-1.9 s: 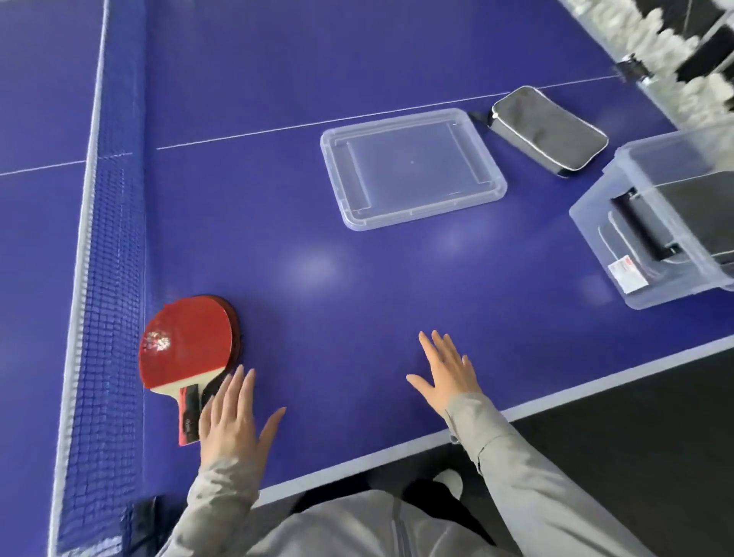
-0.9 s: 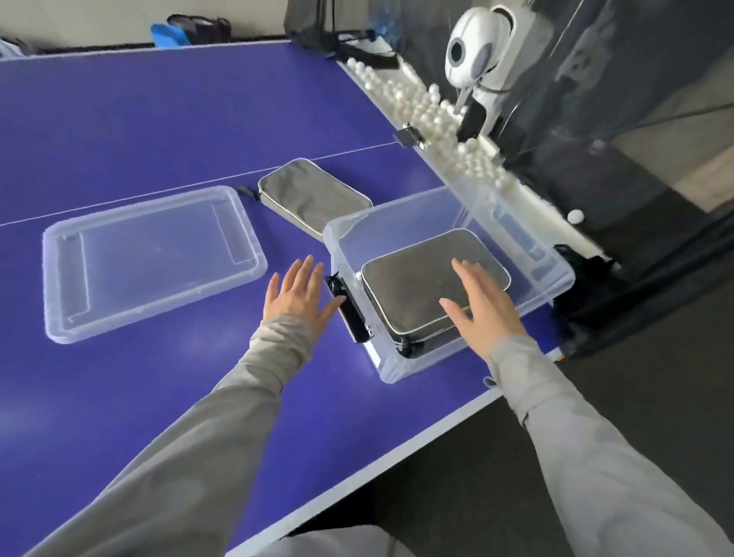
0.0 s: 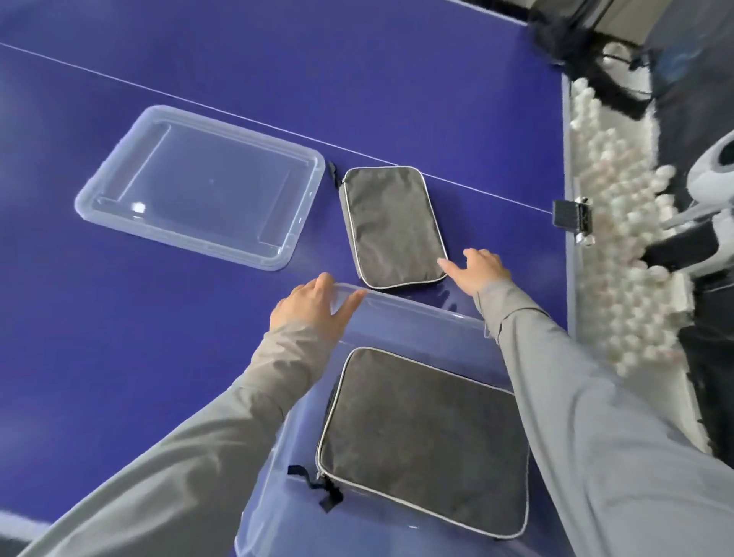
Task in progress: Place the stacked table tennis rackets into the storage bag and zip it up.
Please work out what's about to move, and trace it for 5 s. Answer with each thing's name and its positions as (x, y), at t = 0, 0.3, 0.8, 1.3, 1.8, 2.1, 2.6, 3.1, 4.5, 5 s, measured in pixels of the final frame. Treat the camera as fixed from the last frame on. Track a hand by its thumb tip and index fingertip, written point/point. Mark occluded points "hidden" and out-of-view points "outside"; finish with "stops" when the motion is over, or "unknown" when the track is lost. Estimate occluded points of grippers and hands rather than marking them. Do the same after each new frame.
gray zippered racket bag: (392, 226) (392, 226) (399, 212) (282, 171) outside outside outside outside outside outside
left hand: (359, 288)/(328, 294) (359, 289)/(328, 296) (358, 288)/(326, 292) (193, 213)/(233, 230) outside outside outside outside outside outside
right hand: (440, 259)/(466, 258) (415, 250)/(450, 251) (439, 218)/(460, 221) (358, 194)/(370, 201) (18, 372)/(55, 359) outside outside outside outside outside

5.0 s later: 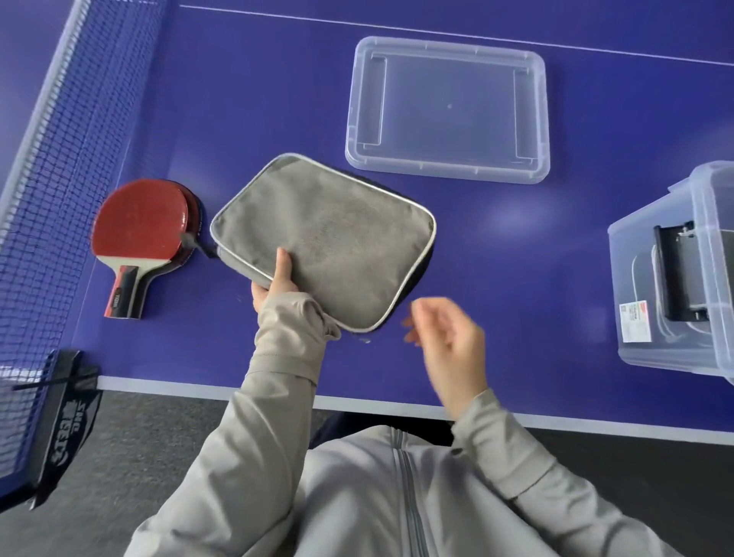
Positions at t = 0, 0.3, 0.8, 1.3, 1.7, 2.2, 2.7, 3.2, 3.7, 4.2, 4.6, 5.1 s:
stacked red table tennis rackets: (143, 233) (143, 233) (143, 233) (143, 233) (143, 233) (143, 233) (145, 230) (162, 228) (348, 246) (431, 277) stops
gray zippered racket bag: (325, 240) (395, 275) (418, 261) (388, 288) (377, 289) stops
left hand: (287, 247)/(286, 261) (343, 260)/(343, 262) (458, 274)/(422, 253) (284, 303)/(279, 276) (280, 294)/(267, 270) (183, 296)/(123, 281) (153, 295)/(125, 300) (173, 289)/(147, 298) (356, 314)/(335, 323) (433, 337)/(411, 338) (445, 332)/(420, 334) (291, 333)/(254, 332)
right hand: (415, 301)/(409, 312) (471, 262)/(439, 277) (434, 293)/(435, 276) (487, 314)/(495, 293) (468, 320)/(488, 305) (463, 325)/(475, 295) (463, 326)/(476, 296) (464, 326)/(477, 294) (470, 334)/(483, 296) (468, 338)/(481, 298) (468, 339)/(480, 297) (465, 361)/(485, 311)

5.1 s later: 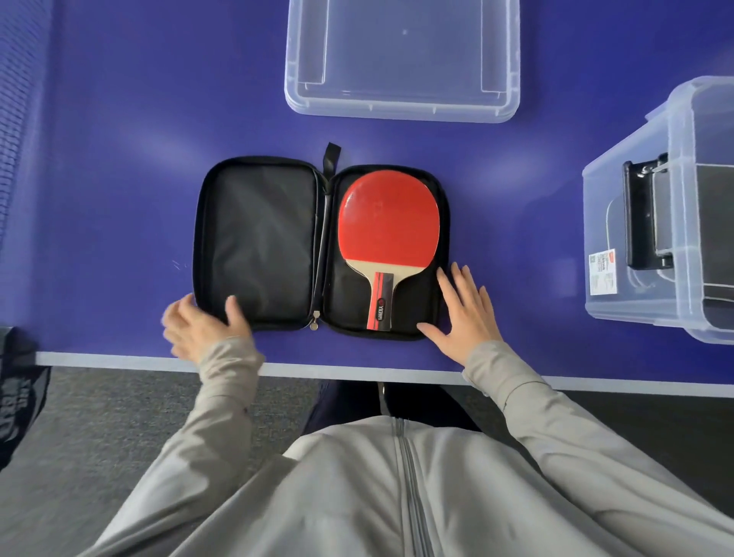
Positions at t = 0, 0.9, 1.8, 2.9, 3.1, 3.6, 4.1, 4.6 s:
gray zippered racket bag: (321, 247) (379, 231) (397, 252) (359, 200) (348, 200) (350, 210) (362, 241) (324, 266)
left hand: (231, 300)/(191, 300) (398, 331)/(401, 284) (376, 234)/(350, 239) (348, 199)/(316, 227) (335, 199)/(300, 221) (318, 210)/(294, 211) (320, 250)/(304, 196) (303, 279)/(290, 219)
right hand: (420, 321)/(443, 268) (421, 225)/(417, 243) (445, 266)/(457, 236) (406, 291)/(415, 296) (406, 297)/(407, 306) (477, 256)/(477, 261) (462, 204)/(459, 194) (421, 179)/(424, 173)

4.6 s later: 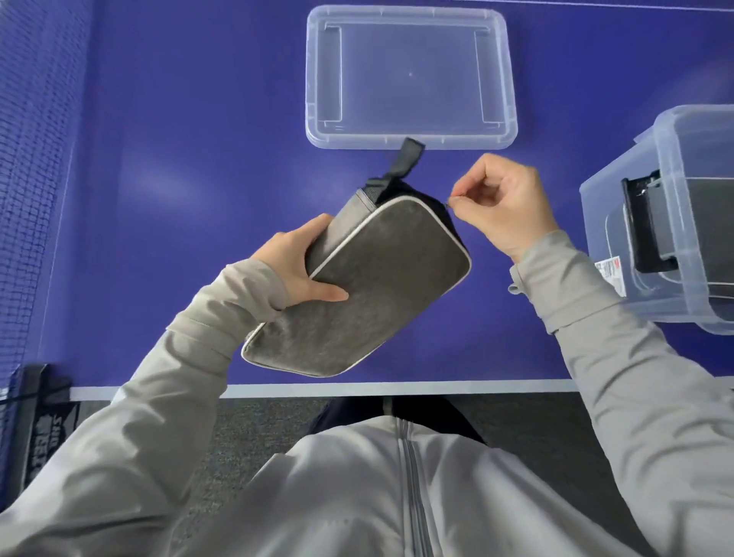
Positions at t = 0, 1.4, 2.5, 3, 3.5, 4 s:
gray zippered racket bag: (365, 285) (405, 246) outside outside outside outside
left hand: (350, 298)/(335, 244) (350, 268)/(350, 266) outside/(699, 285) outside/(729, 185) (713, 251)/(669, 205) (710, 250)/(654, 209)
right hand: (454, 203)/(461, 197) (475, 294)/(492, 281) outside outside outside outside

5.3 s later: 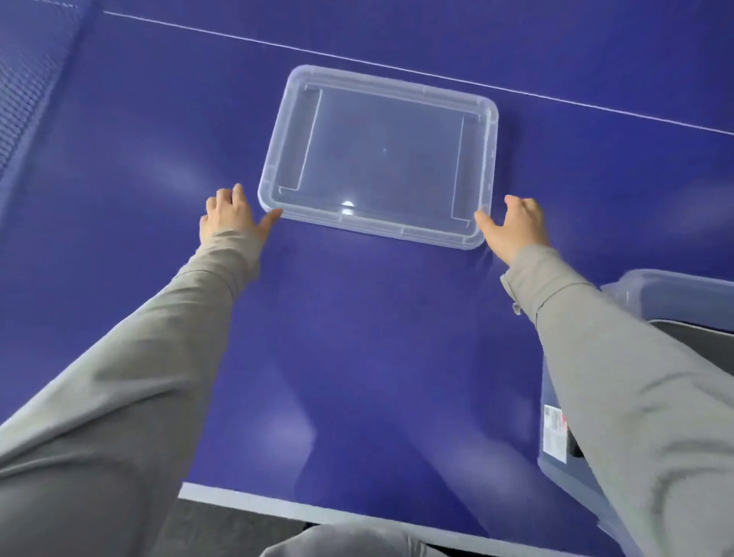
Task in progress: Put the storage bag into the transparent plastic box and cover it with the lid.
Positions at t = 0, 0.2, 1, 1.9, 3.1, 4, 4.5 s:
clear plastic box lid: (382, 155) (382, 155) (399, 161) outside outside outside outside
left hand: (277, 208)/(234, 188) (292, 180)/(254, 176) (311, 184)/(273, 186) (661, 444)/(586, 407) (679, 488)/(594, 430) (651, 408)/(588, 388) (674, 430)/(604, 393)
right hand: (479, 210)/(507, 198) (477, 208)/(502, 212) (506, 203)/(540, 191) outside outside outside outside

